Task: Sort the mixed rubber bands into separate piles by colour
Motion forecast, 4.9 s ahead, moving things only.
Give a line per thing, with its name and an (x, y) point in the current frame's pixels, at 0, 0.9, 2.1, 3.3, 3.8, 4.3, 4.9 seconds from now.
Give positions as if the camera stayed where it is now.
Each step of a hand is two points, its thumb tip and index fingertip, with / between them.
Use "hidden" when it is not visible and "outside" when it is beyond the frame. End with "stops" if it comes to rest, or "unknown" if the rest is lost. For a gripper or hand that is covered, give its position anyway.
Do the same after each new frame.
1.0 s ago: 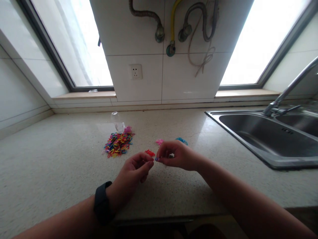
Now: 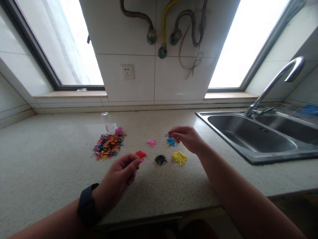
pinkish-red rubber band: (141, 160) (142, 163) (142, 153) hidden hidden hidden hidden
left hand: (141, 162)/(139, 164) (142, 164)/(140, 166) (142, 151)/(141, 151) (126, 163)/(128, 165) (128, 167)/(128, 171) (129, 169)/(129, 172) (129, 172)/(134, 170)
right hand: (170, 135)/(167, 133) (177, 142)/(176, 142) (176, 132)/(176, 134) (177, 131)/(177, 134) (177, 131)/(177, 134) (176, 131)/(174, 131) (133, 147)/(126, 144)

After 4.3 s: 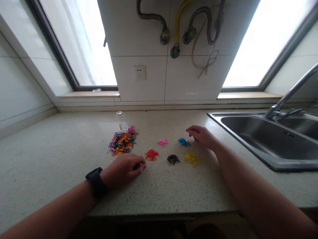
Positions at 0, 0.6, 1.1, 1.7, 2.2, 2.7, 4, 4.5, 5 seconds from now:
teal-blue rubber band: hidden hidden hidden (166, 137) (197, 125) (191, 133) (186, 139) hidden hidden
right hand: (188, 131)/(186, 132) (146, 146)/(139, 142) (141, 150)/(135, 147) (168, 139)/(167, 137) (200, 128)/(200, 127) (194, 135)/(194, 133) (188, 139)/(186, 139) (191, 134)/(189, 134) (190, 133)/(189, 134)

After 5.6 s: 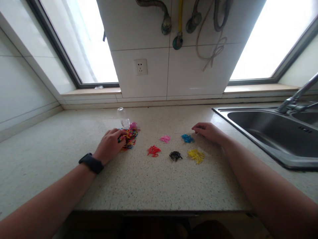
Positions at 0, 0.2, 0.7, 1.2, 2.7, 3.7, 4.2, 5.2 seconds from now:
black rubber band: hidden hidden hidden hidden (171, 149) (168, 148) (172, 142) (176, 138)
left hand: (125, 138)/(127, 135) (126, 140)/(128, 135) (126, 139)/(127, 136) (126, 134)/(127, 133) (170, 152)/(168, 149) (167, 152)/(165, 149) stops
right hand: (194, 129)/(192, 130) (193, 129)/(192, 131) (193, 129)/(192, 131) (193, 129)/(193, 131) (185, 130)/(183, 132) (171, 148)/(171, 148) (175, 142)/(174, 142) (179, 138)/(179, 139)

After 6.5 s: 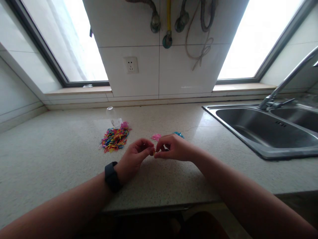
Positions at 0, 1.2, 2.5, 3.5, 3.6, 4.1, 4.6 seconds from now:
yellow rubber band: (155, 153) (159, 139) (159, 139) (161, 138) (161, 138) (164, 136) (166, 134)
red rubber band: (153, 151) (149, 147) (152, 149) hidden hidden (139, 142) (141, 147)
left hand: (154, 149)/(153, 147) (150, 145)/(151, 144) (153, 148)/(154, 152) (147, 144)/(155, 150) (146, 144)/(154, 150) (137, 137)/(142, 147) (141, 143)/(140, 159)
right hand: (155, 158)/(158, 154) (161, 141)/(163, 142) (162, 141)/(164, 142) (164, 140)/(165, 141) (164, 140)/(165, 141) (166, 138)/(168, 140) (168, 136)/(170, 138)

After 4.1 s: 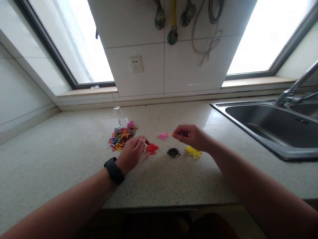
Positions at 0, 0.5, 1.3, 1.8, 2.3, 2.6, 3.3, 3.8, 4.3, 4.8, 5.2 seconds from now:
yellow rubber band: (171, 135) (173, 133) (172, 134) (163, 148) (160, 148) (160, 148) (160, 150) (161, 150) (160, 144) (166, 151) (192, 158)
pink rubber band: hidden hidden hidden hidden hidden (165, 147) (175, 124) (167, 134) hidden hidden hidden
left hand: (144, 136)/(149, 146) (148, 142)/(147, 158) (147, 141)/(151, 150) (160, 153)/(159, 152) (158, 152)/(156, 151) (157, 152)/(155, 152) (157, 152)/(155, 153) (158, 152)/(157, 153) (157, 146)/(156, 149) (166, 153)/(164, 158) (188, 159)/(186, 160)
right hand: (173, 137)/(175, 139) (175, 135)/(177, 137) (175, 136)/(177, 137) (167, 148)/(168, 148) (164, 151)/(166, 151) (165, 149)/(165, 150) (177, 126)/(175, 129) (170, 134)/(169, 134) (177, 127)/(178, 129) (186, 121)/(185, 124) (188, 121)/(185, 124)

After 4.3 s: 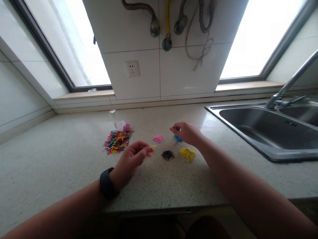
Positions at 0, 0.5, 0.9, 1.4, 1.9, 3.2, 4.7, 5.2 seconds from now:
yellow rubber band: (154, 147) (157, 153) (183, 160) hidden hidden hidden hidden hidden
small bunch of red-orange rubber bands: hidden hidden hidden hidden hidden hidden (115, 136) (132, 136)
left hand: (150, 149)/(149, 152) (156, 156)/(155, 161) (179, 161)/(177, 163) (192, 150)/(189, 150) (152, 153)/(151, 155) (141, 164)/(142, 167) (117, 135)/(117, 136) (132, 136)/(133, 138)
right hand: (171, 129)/(172, 131) (181, 124)/(180, 127) (182, 124)/(180, 127) (182, 124)/(180, 127) (182, 125)/(180, 127) (190, 130)/(189, 132) stops

